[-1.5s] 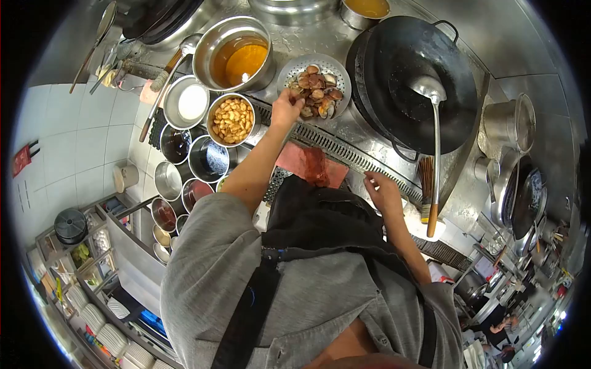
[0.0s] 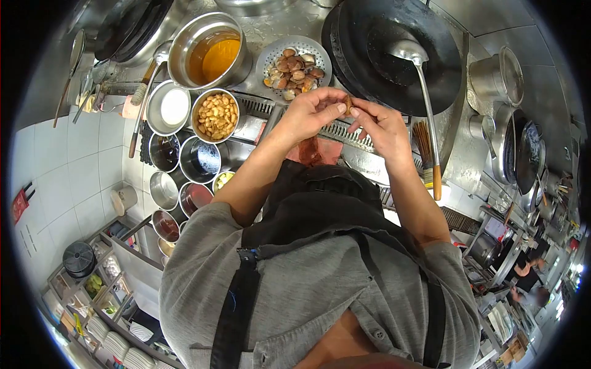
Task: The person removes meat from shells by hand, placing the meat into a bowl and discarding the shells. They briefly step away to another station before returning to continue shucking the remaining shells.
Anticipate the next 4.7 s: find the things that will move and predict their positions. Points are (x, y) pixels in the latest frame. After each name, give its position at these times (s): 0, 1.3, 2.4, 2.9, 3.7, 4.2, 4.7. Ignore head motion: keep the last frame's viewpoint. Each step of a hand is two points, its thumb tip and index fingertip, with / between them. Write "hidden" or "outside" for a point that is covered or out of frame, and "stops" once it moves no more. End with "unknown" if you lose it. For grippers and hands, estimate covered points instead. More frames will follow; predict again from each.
brown clam: (347, 105) (345, 123) (344, 118) (341, 121) hidden hidden hidden
left hand: (343, 105)/(347, 95) (340, 123)/(343, 116) (338, 120)/(336, 116) (334, 119)/(337, 117) (282, 75)/(283, 67) (292, 86)/(289, 83) (309, 91)/(316, 87)
right hand: (354, 109)/(350, 101) (347, 128)/(348, 121) (354, 115)/(347, 113) (350, 116)/(344, 120) (338, 110)/(338, 94) (354, 139)/(354, 131) (350, 116)/(349, 107)

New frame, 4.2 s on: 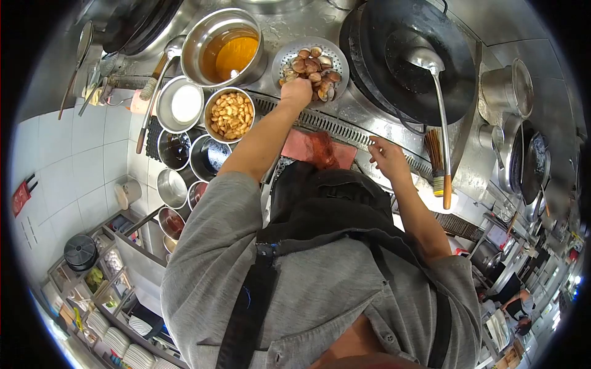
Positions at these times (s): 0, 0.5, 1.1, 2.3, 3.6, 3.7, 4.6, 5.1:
brown clam: hidden (337, 101) (362, 110) (355, 126) (361, 120) (362, 119) (321, 58) hidden
left hand: (308, 88)/(305, 85) (330, 97)/(336, 92) (361, 108)/(366, 99) (352, 121)/(354, 116) (347, 120)/(350, 114) (347, 119)/(350, 113) (311, 56)/(311, 53) (308, 77)/(304, 78)
right hand: (370, 146)/(371, 137) (370, 124)/(368, 114) (369, 115)/(366, 105) (358, 128)/(360, 120) (368, 116)/(365, 124) (367, 113)/(364, 121) (358, 75)/(356, 67) (364, 126)/(364, 110)

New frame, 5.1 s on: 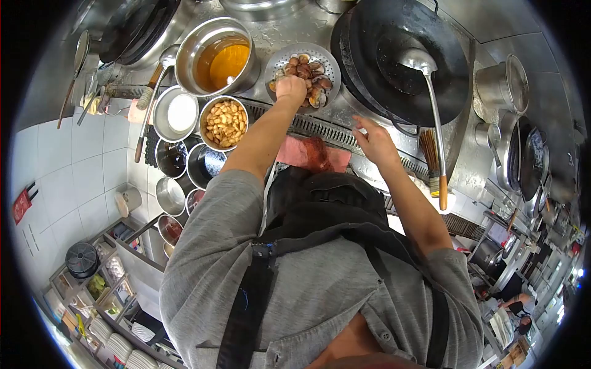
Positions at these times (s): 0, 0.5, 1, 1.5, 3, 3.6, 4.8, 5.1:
brown clam: hidden (304, 88) (346, 110) (348, 111) (348, 113) stops
left hand: (300, 83)/(297, 84) (302, 84)/(298, 80) (340, 109)/(346, 102) (343, 110)/(349, 105) (345, 111)/(351, 107) (348, 110)/(353, 106) (347, 118)/(350, 108) (346, 120)/(349, 110)
right hand: (356, 130)/(356, 115) (362, 136)/(361, 126) (356, 115)/(352, 103) (356, 117)/(353, 105) (355, 117)/(353, 107) (359, 116)/(355, 105) (353, 123)/(353, 111) (354, 126)/(354, 112)

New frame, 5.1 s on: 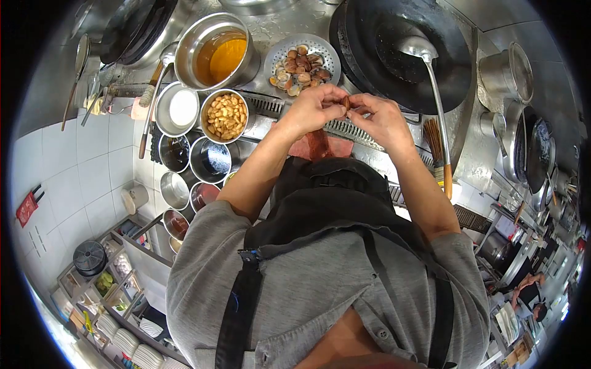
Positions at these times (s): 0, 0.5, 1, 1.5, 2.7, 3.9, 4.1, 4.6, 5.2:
brown clam: (347, 104) (350, 114) (352, 116) (353, 117) (350, 112) (353, 118) (353, 119) (352, 119) (357, 118)
left hand: (343, 107)/(347, 97) (345, 108)/(347, 103) (348, 107)/(348, 103) (349, 108)/(350, 104) (345, 111)/(351, 103) (343, 114)/(341, 111) (347, 115)/(347, 111) stops
right hand: (351, 113)/(352, 99) (355, 113)/(352, 104) (354, 115)/(350, 105) (355, 116)/(351, 105) (352, 120)/(351, 104) (346, 124)/(345, 112) (355, 120)/(349, 108) (362, 112)/(356, 107) (365, 114)/(365, 122)

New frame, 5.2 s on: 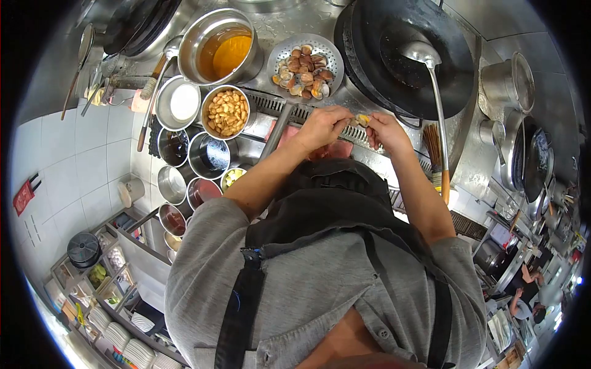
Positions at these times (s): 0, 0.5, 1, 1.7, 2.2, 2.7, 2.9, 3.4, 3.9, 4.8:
brown clam: (359, 120) (350, 110) (284, 55) (284, 55) (284, 55) (284, 55) hidden hidden hidden hidden
open pale clam: hidden hidden hidden (331, 91) (339, 113) (328, 89) (289, 57) (284, 57) stops
left hand: (348, 118)/(350, 113) (339, 108)/(343, 103) (311, 74)/(300, 75) (328, 104)/(329, 99) (341, 109)/(341, 105) (329, 87)/(333, 89) (299, 62)/(297, 57) (300, 73)/(296, 68) (296, 68)/(293, 59) (332, 99)/(337, 88)
right hand: (366, 116)/(366, 124) (360, 105)/(355, 110) (362, 123)/(362, 116) (350, 105)/(348, 104) (349, 119)/(348, 113) (342, 96)/(338, 83) (343, 83)/(341, 65) (359, 128)/(360, 117) (361, 135)/(361, 124) (353, 102)/(350, 93)

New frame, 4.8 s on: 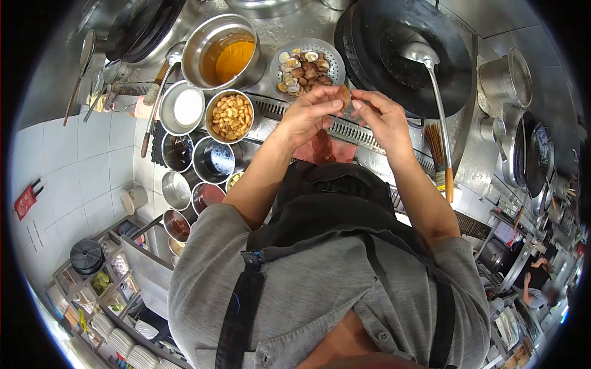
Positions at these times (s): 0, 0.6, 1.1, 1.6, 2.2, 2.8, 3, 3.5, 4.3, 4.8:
brown clam: (344, 97) (348, 104) (344, 106) (351, 104) (353, 116) (355, 129) (351, 132) hidden hidden hidden
left hand: (337, 99)/(340, 88) (339, 102)/(344, 94) (337, 102)/(342, 96) (349, 102)/(349, 97) (346, 117)/(347, 112) (342, 125)/(350, 117) (341, 129)/(350, 123) (299, 81)/(303, 77) (308, 84)/(311, 79) (316, 83)/(320, 76)
right hand: (357, 102)/(353, 93) (355, 109)/(354, 101) (354, 110)/(351, 99) (356, 110)/(355, 96) (362, 112)/(355, 107) (361, 126)/(354, 126) (359, 125)/(352, 128) (369, 122)/(368, 118) (362, 122)/(362, 116) (352, 108)/(351, 102)

